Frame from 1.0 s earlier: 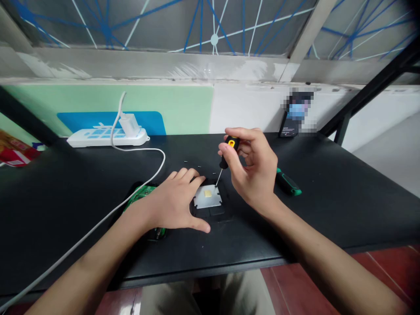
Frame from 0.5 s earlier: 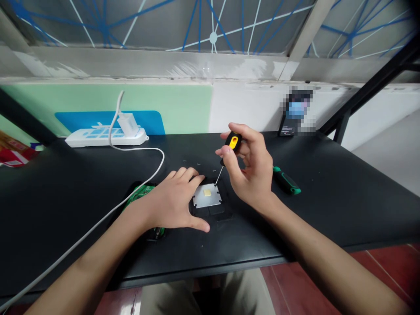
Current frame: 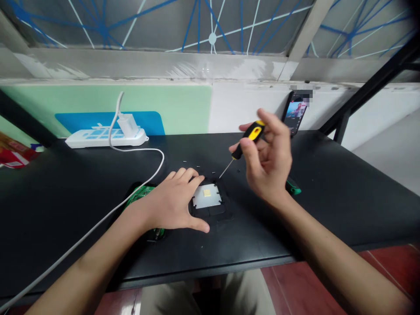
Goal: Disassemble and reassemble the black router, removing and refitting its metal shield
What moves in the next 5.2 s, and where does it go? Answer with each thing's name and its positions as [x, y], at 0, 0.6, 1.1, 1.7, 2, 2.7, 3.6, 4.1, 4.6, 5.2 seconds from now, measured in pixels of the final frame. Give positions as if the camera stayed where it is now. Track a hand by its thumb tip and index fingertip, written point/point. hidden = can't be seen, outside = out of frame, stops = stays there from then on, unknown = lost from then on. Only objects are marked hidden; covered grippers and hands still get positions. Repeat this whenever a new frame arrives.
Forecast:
black and yellow screwdriver: [243, 145] [266, 134] [262, 135] [241, 152] [241, 153] [239, 155] [239, 155] [240, 154] [237, 155] [238, 157]
left hand: [211, 231]/[206, 178] [212, 231]/[206, 178] [212, 231]/[206, 178] [211, 230]/[209, 189] [210, 230]/[210, 196] [213, 233]/[220, 206] [215, 227]/[221, 206] [214, 223]/[220, 207] [214, 222]/[221, 207] [208, 215]/[219, 205]
right hand: [245, 143]/[257, 111] [262, 126]/[275, 109] [257, 128]/[269, 112] [240, 146]/[247, 123] [239, 147]/[244, 124] [234, 149]/[242, 127] [234, 150]/[243, 127] [235, 148]/[244, 127] [234, 148]/[239, 128] [236, 155]/[242, 128]

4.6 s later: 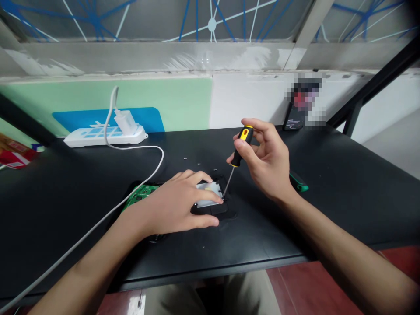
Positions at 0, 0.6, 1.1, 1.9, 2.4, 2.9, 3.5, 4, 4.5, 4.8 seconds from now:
black and yellow screwdriver: [240, 151] [240, 154] [240, 161] [238, 160] [241, 160] [241, 160] [239, 160] [237, 166] [237, 162] [243, 170]
left hand: [216, 222]/[222, 205] [209, 214]/[221, 204] [208, 212]/[219, 203] [211, 237]/[216, 178] [210, 230]/[210, 175] [211, 229]/[207, 175] [211, 229]/[209, 176] stops
right hand: [236, 144]/[241, 122] [238, 152]/[245, 121] [248, 158]/[244, 131] [247, 161]/[245, 125] [251, 156]/[244, 125] [249, 160]/[250, 119] [245, 161]/[247, 122] [252, 161]/[235, 133] [250, 158]/[236, 129] [228, 166]/[237, 143]

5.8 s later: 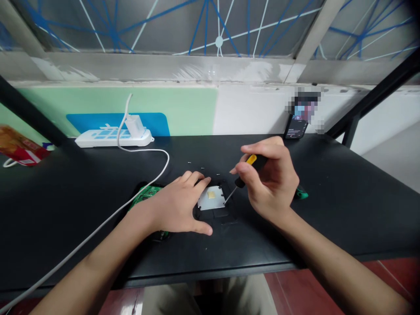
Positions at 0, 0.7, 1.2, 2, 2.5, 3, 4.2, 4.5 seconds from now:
black and yellow screwdriver: [247, 171] [240, 168] [242, 171] [241, 172] [243, 173] [247, 177] [229, 183] [241, 171]
left hand: [213, 231]/[214, 181] [213, 233]/[212, 180] [212, 233]/[213, 180] [212, 233]/[214, 179] [213, 232]/[213, 181] [213, 233]/[213, 183] [214, 234]/[215, 186] [211, 235]/[201, 187]
right hand: [239, 165]/[241, 149] [247, 161]/[240, 134] [248, 166]/[240, 140] [249, 169]/[243, 151] [254, 167]/[241, 148] [244, 174]/[240, 158] [225, 190]/[220, 164] [236, 175]/[240, 150]

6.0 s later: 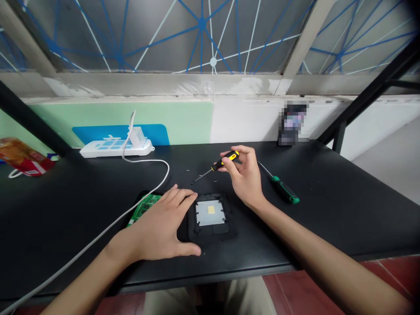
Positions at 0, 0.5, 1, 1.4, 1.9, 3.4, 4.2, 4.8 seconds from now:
black and yellow screwdriver: [222, 163] [223, 161] [233, 165] [224, 171] [225, 170] [227, 170] [219, 168] [196, 178]
left hand: [201, 253]/[199, 196] [201, 251]/[198, 196] [203, 240]/[198, 193] [200, 238]/[196, 208] [202, 237]/[195, 211] [200, 236]/[198, 214] [200, 237]/[196, 213] [204, 237]/[199, 208]
right hand: [223, 159]/[231, 151] [227, 156]/[235, 148] [238, 153]/[243, 146] [226, 160]/[231, 154] [227, 160]/[232, 153] [228, 159]/[233, 151] [224, 167]/[223, 145] [201, 179]/[183, 163]

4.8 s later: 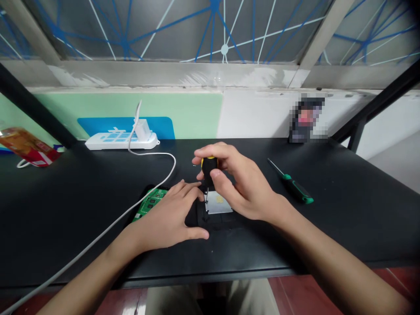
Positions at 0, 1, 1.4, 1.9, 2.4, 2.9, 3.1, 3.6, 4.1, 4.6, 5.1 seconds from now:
black and yellow screwdriver: [209, 172] [213, 168] [214, 169] [216, 167] [214, 170] [213, 169] [218, 175] [218, 176] [221, 177] [221, 177] [217, 168]
left hand: [211, 234]/[207, 204] [211, 234]/[213, 192] [210, 234]/[213, 186] stops
right hand: [213, 174]/[195, 155] [207, 172]/[204, 148] [215, 172]/[208, 142] [217, 168]/[209, 141] [218, 172]/[206, 145] [215, 170]/[204, 148] [201, 177]/[204, 162] [203, 176]/[202, 159] [200, 176]/[205, 163] [204, 176]/[203, 159] [209, 171]/[208, 147]

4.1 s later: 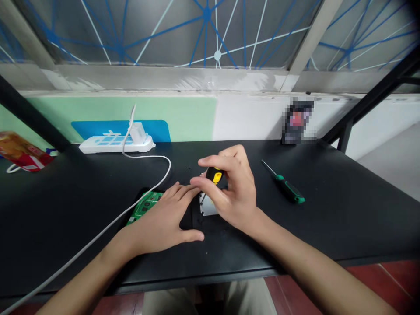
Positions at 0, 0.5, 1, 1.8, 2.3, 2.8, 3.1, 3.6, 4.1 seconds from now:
black and yellow screwdriver: [213, 179] [213, 178] [210, 169] [211, 173] [212, 172] [208, 168] stops
right hand: [193, 178]/[198, 165] [197, 177]/[195, 161] [202, 173]/[200, 150] [200, 175]/[195, 159] [198, 175]/[201, 155] [204, 170]/[198, 152] [205, 172]/[197, 149] [197, 175]/[194, 159] [197, 176]/[195, 159]

